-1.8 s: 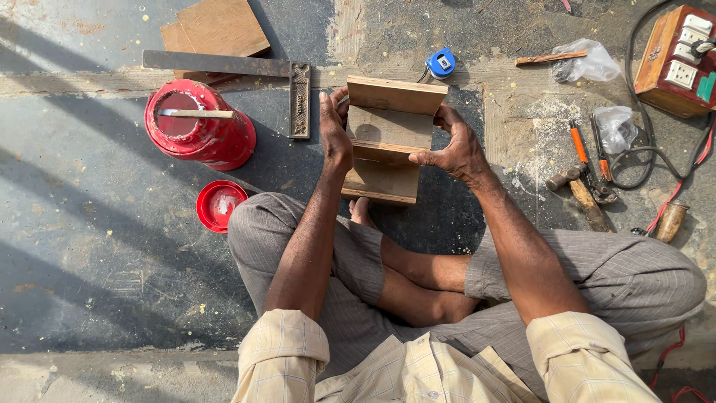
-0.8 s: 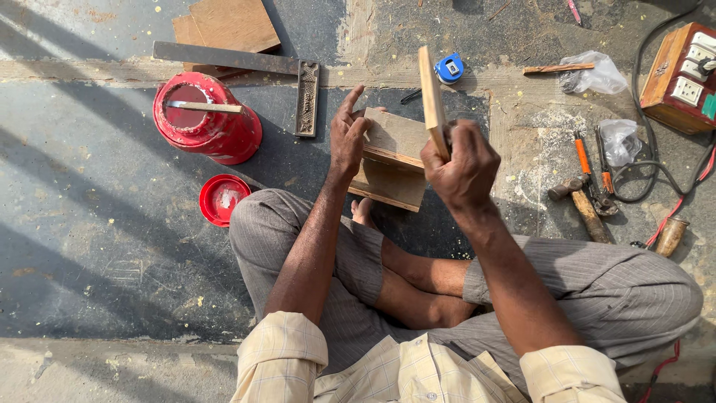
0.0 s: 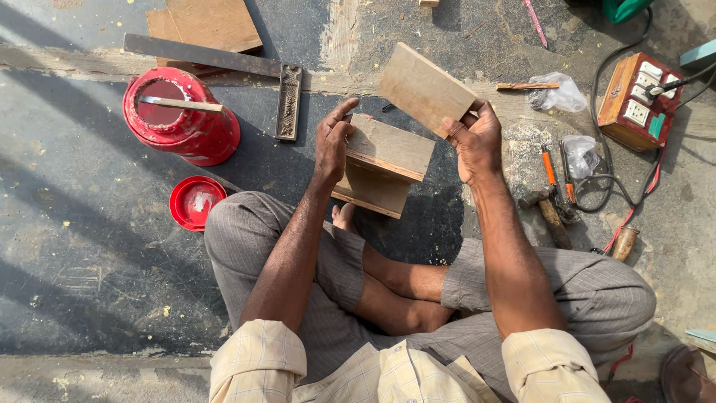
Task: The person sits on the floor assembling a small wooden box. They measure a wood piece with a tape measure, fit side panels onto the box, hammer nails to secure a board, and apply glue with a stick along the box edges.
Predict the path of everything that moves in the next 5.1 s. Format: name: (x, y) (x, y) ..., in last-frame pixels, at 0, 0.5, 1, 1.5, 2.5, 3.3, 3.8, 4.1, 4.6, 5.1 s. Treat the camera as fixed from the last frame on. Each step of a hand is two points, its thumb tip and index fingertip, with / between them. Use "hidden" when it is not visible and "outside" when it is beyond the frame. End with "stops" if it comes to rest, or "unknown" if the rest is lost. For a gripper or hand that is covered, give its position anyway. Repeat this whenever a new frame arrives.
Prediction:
small rectangular plywood panel: (426, 90) (406, 105) (405, 107) (369, 88) (368, 92) (373, 99) (376, 99) (378, 100) (378, 100) (363, 108)
stepped plywood box assembly: (381, 166) (384, 164) (386, 161) (365, 154) (364, 162) (365, 162) (367, 162) (367, 163) (367, 163) (361, 172)
left hand: (348, 126)/(356, 98) (349, 120)/(360, 100) (350, 115)/(362, 97) (324, 108)/(335, 108) (324, 113)/(333, 108) (327, 112)/(337, 96) (331, 107)/(341, 95) (331, 109)/(343, 95) (333, 103)/(344, 97) (325, 118)/(325, 128)
right hand: (446, 117)/(461, 99) (431, 135)/(434, 121) (429, 138)/(431, 127) (396, 104)/(393, 101) (401, 108)/(396, 107) (395, 116)/(399, 114) (401, 119)/(402, 111) (407, 120)/(407, 114) (404, 116)/(403, 111) (389, 119)/(389, 122)

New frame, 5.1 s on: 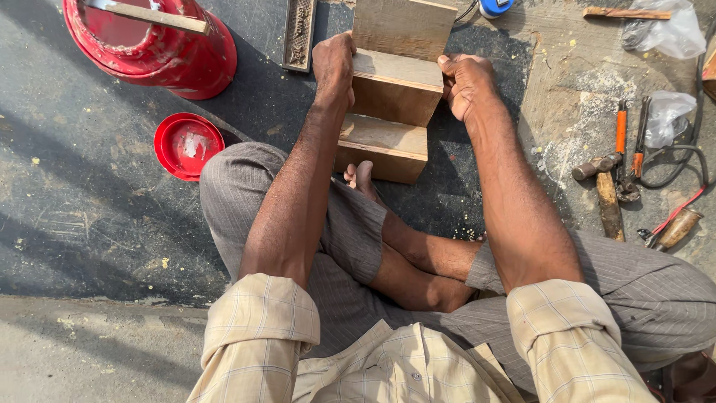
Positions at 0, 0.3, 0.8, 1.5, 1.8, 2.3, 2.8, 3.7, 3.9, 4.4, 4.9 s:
small rectangular plywood panel: (403, 27) (401, 32) outside (520, 58) (471, 2) (433, 15) (433, 10) (439, 17) (440, 20) stops
stepped plywood box assembly: (389, 113) (389, 115) (398, 109) (390, 103) (397, 103) (400, 101) (401, 99) (405, 101) stops
left hand: (351, 36)/(349, 51) (351, 39)/(351, 47) (362, 45)/(361, 16) (354, 39)/(359, 11) (361, 33)/(366, 8) (365, 21)/(377, 11) (363, 18)/(374, 10) (370, 22)/(381, 4) stops
right hand: (435, 46)/(433, 49) (438, 50)/(435, 54) (524, 30)/(552, 0) (559, 90)/(603, 49) (502, 41)/(524, 6) (466, 37)/(480, 10) (456, 48)/(468, 28) (464, 45)/(471, 35) (465, 46)/(472, 35) (469, 62)/(476, 52) (470, 67)/(473, 43)

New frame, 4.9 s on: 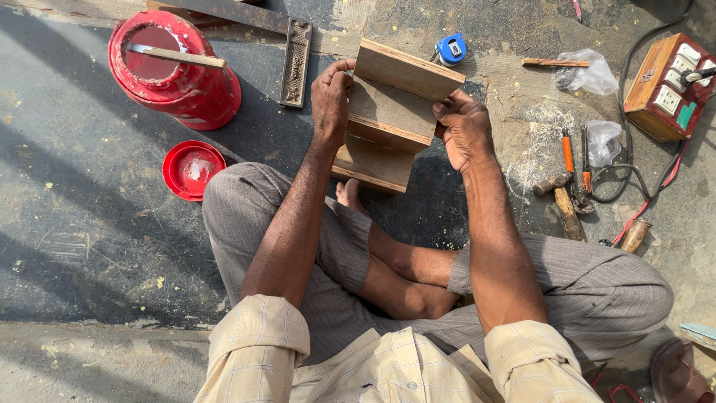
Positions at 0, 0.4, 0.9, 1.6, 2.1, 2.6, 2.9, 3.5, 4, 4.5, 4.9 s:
small rectangular plywood panel: (407, 71) (392, 67) (382, 69) (384, 69) (376, 63) (378, 60) (381, 61) (376, 65) stops
stepped plywood box assembly: (384, 133) (377, 131) (372, 132) (374, 130) (370, 126) (373, 123) (373, 123) (370, 128) stops
left hand: (348, 70)/(361, 61) (330, 71)/(342, 63) (324, 61)/(334, 64) (306, 67)/(332, 64) (284, 70)/(324, 65) (315, 61)/(325, 58) (319, 61)/(329, 54) (317, 67)/(327, 59) (315, 69)/(326, 61) (316, 69)/(326, 62) (289, 67)/(328, 65)
right hand: (433, 103)/(433, 84) (416, 84)/(414, 73) (410, 84)/(408, 72) (410, 79)/(410, 70) (401, 66)/(397, 58) (402, 65)/(400, 57) (405, 66)/(403, 58) (408, 70)/(399, 61) (412, 86)/(402, 59) stops

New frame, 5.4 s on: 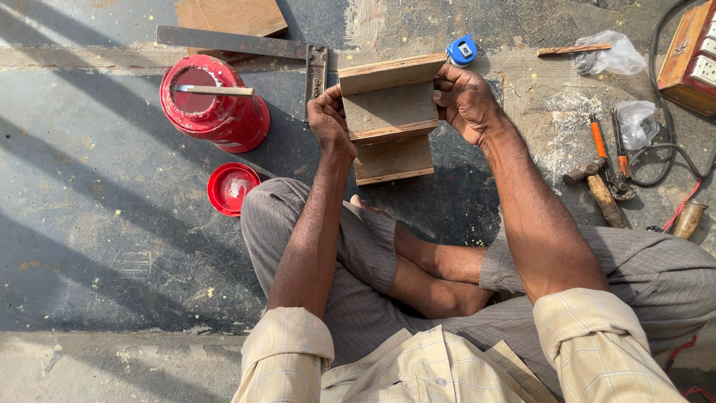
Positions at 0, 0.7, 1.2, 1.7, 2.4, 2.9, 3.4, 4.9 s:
small rectangular plywood panel: (393, 74) (389, 71) (388, 71) (466, 147) (452, 149) (484, 144) (472, 124) (471, 123)
stepped plywood box assembly: (390, 133) (390, 129) (391, 129) (314, 84) (325, 86) stops
left hand: (319, 92)/(344, 77) (332, 90)/(345, 74) (341, 85)/(340, 73) (341, 92)/(336, 83) (380, 130)/(379, 112) (380, 122)/(377, 107) (382, 125)/(380, 111) (420, 129)/(418, 124)
right hand: (426, 90)/(418, 67) (421, 77)/(415, 66) (420, 76)/(425, 56) (498, 131)/(474, 117) (440, 178)/(446, 122) (466, 189)/(459, 126) (468, 170)/(447, 116) (621, 148)/(622, 147)

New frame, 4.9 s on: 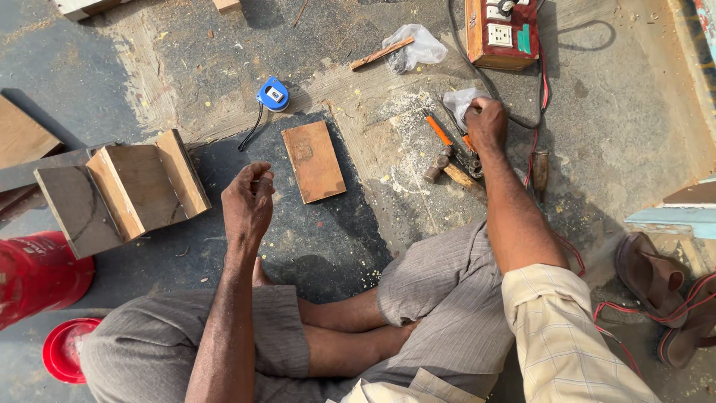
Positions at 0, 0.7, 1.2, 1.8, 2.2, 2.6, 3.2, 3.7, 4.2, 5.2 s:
wooden-handled hammer: (464, 179) (464, 179) (464, 179) (464, 179) (464, 179) (485, 196) (450, 168) (380, 185) (368, 193) (367, 188)
left hand: (268, 173)/(266, 166) (273, 170)/(271, 159) (275, 155)/(275, 147) (305, 157)/(302, 145) (334, 198)/(335, 188) (288, 174)/(288, 171) (303, 170)/(304, 164) stops
right hand: (468, 107)/(469, 105) (463, 106)/(469, 115) (453, 100)/(460, 104) (451, 95)/(456, 96) (336, 200)/(331, 191) (419, 175)/(430, 152) (436, 156)/(439, 139) (365, 181)/(359, 156) (350, 186)/(343, 165) (348, 183)/(338, 161)

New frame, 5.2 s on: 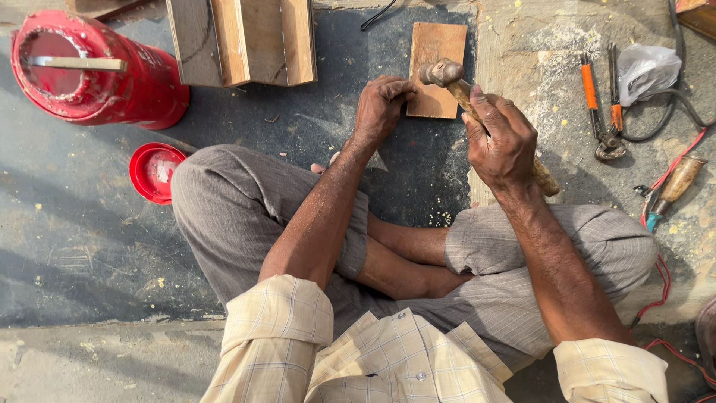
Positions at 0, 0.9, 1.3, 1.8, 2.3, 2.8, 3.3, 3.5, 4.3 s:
wooden-handled hammer: (493, 128) (508, 130) (522, 132) (522, 132) (522, 132) (522, 132) (522, 132) (522, 132) (513, 122)
left hand: (410, 92)/(415, 88) (416, 106)/(411, 80) (419, 113)/(416, 77) (417, 113)/(417, 77) (421, 102)/(421, 70) (414, 94)/(422, 62) (412, 106)/(416, 73) (413, 108)/(415, 79) (404, 82)/(401, 75)
right hand: (459, 119)/(463, 89) (488, 111)/(499, 85) (424, 102)/(428, 90) (420, 94)/(422, 94) (423, 87)/(422, 84) (425, 87)/(426, 82) (424, 93)/(425, 90) (419, 92)/(421, 95) (494, 116)/(525, 95)

